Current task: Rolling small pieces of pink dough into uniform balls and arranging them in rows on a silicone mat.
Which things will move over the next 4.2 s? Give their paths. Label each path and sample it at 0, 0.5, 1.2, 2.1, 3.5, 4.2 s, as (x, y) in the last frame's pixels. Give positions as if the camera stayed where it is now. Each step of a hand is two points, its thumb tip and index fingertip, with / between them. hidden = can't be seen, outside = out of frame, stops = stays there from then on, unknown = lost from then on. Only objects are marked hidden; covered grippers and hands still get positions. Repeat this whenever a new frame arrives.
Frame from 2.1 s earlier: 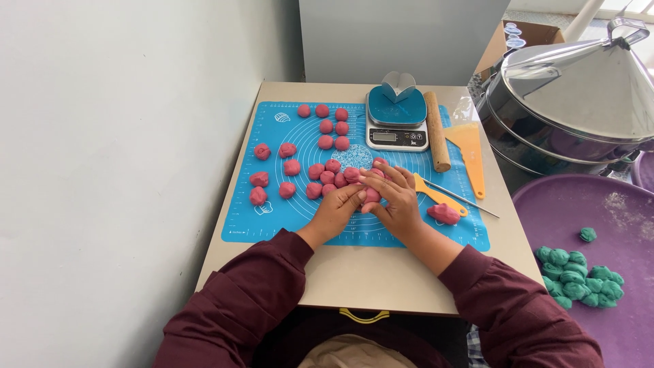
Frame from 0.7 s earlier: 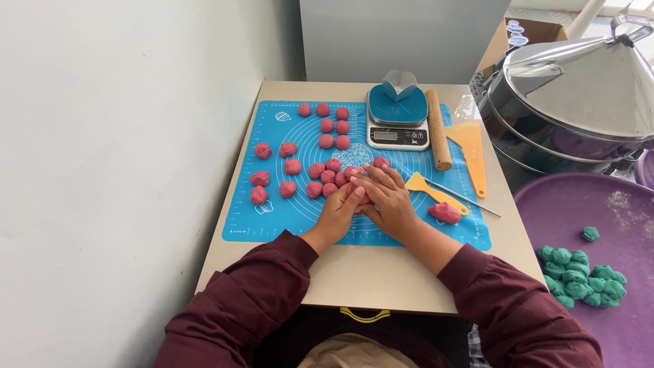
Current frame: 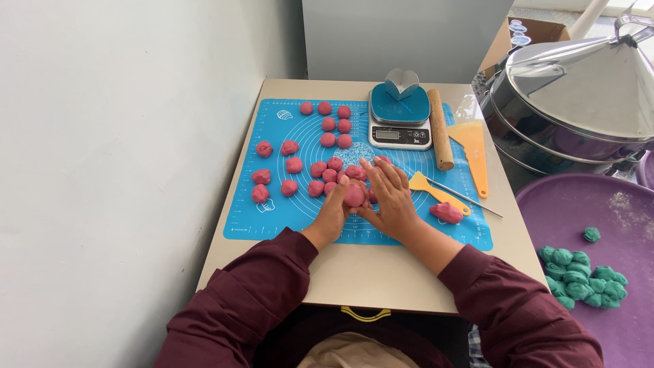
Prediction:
left hand: (347, 176)/(369, 202) (357, 177)/(374, 187) (355, 185)/(368, 201) (372, 196)/(376, 181) (375, 201)/(376, 186) (376, 202)/(376, 185)
right hand: (346, 208)/(362, 164) (344, 213)/(346, 185) (342, 230)/(341, 192) (395, 270)/(390, 239) (476, 251)/(493, 221) (493, 261)/(505, 236)

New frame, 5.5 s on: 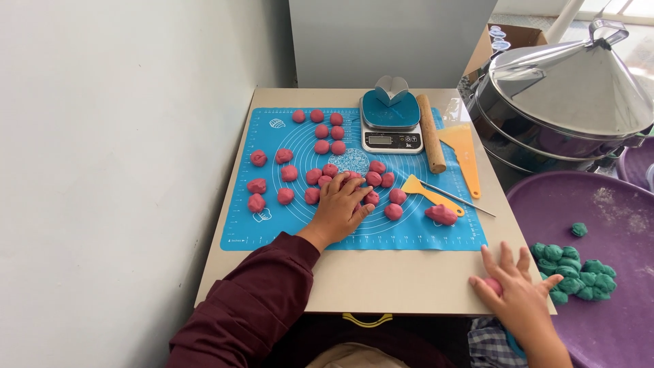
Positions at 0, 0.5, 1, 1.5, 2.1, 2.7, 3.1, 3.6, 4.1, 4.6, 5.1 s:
pink dough ball: (493, 287) hidden hidden hidden hidden hidden hidden hidden hidden hidden (470, 274)
right hand: (472, 279)/(479, 249) (469, 254)/(474, 226) (442, 248)/(433, 217) (460, 271)/(425, 236) (442, 286)/(435, 250) (455, 299)/(444, 270) (458, 260)/(471, 224) (435, 260)/(432, 226) (444, 271)/(433, 240) (445, 291)/(449, 256) (452, 263)/(473, 231)

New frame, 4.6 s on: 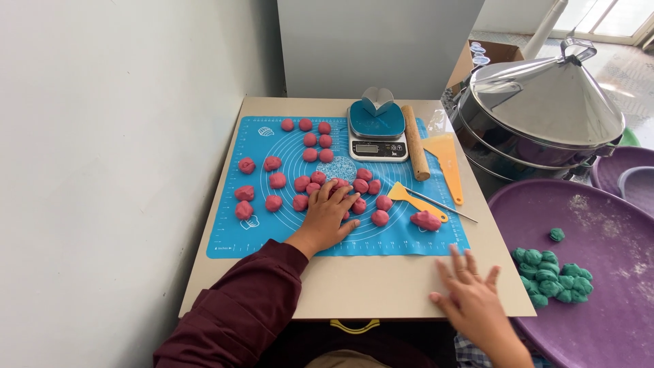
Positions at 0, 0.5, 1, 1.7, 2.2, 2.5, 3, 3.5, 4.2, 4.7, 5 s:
right hand: (433, 295)/(436, 260) (439, 267)/(458, 236) (432, 257)/(452, 225) (444, 271)/(460, 239) (440, 261)/(451, 229) (424, 291)/(420, 260) (444, 280)/(453, 248) (450, 262)/(461, 234) (436, 292)/(434, 267) (443, 279)/(458, 244) (442, 265)/(435, 230)

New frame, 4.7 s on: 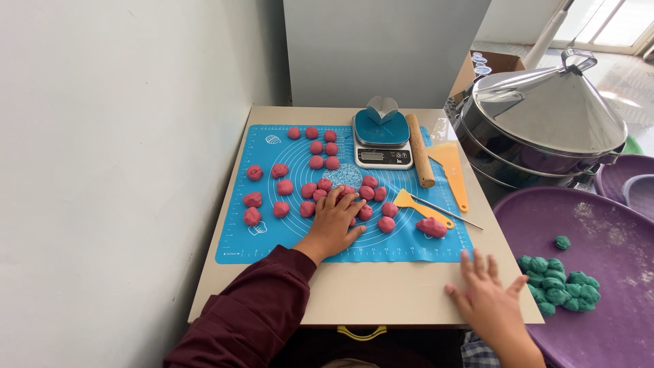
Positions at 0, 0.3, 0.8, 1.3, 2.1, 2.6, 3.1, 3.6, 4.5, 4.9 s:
right hand: (448, 286)/(463, 251) (447, 271)/(440, 236) (426, 283)/(413, 253) (419, 290)/(414, 263) (450, 263)/(437, 233) (430, 272)/(435, 235) (422, 272)/(424, 244) (435, 266)/(427, 240) (461, 295)/(451, 273) (465, 271)/(472, 235)

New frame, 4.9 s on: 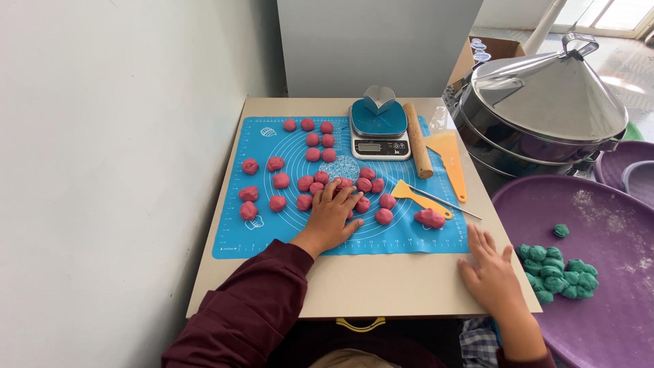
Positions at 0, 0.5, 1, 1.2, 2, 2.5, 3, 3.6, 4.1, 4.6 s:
pink dough ball: hidden hidden hidden hidden hidden (463, 278) (409, 234) (353, 139) (304, 136) (291, 136)
left hand: (362, 220)/(361, 194) (362, 220)/(361, 193) (363, 220)/(361, 194) (363, 220)/(361, 193) (362, 220)/(361, 193) (363, 220)/(362, 193) (361, 217)/(361, 195) (306, 168)/(305, 155) (304, 180)/(295, 170) (292, 178)/(285, 167)
right hand: (463, 261)/(469, 225) (452, 255)/(456, 225) (426, 258)/(430, 223) (458, 260)/(471, 228) (439, 262)/(440, 246) (458, 289)/(457, 263) (407, 248)/(400, 221) (348, 149)/(351, 129) (300, 145)/(299, 126) (290, 134)/(294, 122)

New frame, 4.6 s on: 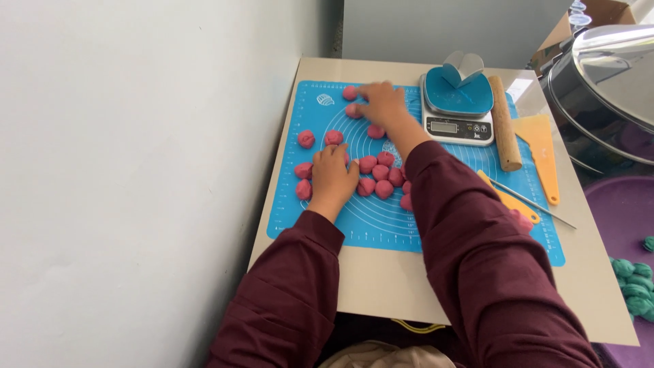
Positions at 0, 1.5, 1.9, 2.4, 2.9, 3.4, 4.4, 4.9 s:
pink dough ball: (354, 110) (373, 120) stops
pink dough ball: (333, 138) (430, 210) (430, 204) (433, 197) (434, 201) (437, 198) (432, 198) (430, 211)
left hand: (353, 161)/(346, 146) (437, 207)/(439, 208) (437, 204)/(447, 193) (439, 206)/(444, 182) (427, 212)/(448, 182) (435, 208)/(434, 168) (432, 192)/(434, 168) (421, 205)/(407, 163)
right hand: (351, 107)/(355, 93) (418, 217)/(423, 194) (423, 210)/(425, 207) (439, 192)/(428, 190) (426, 211)/(426, 187) (437, 197)/(432, 192) (419, 211)/(430, 185) (419, 212)/(429, 198)

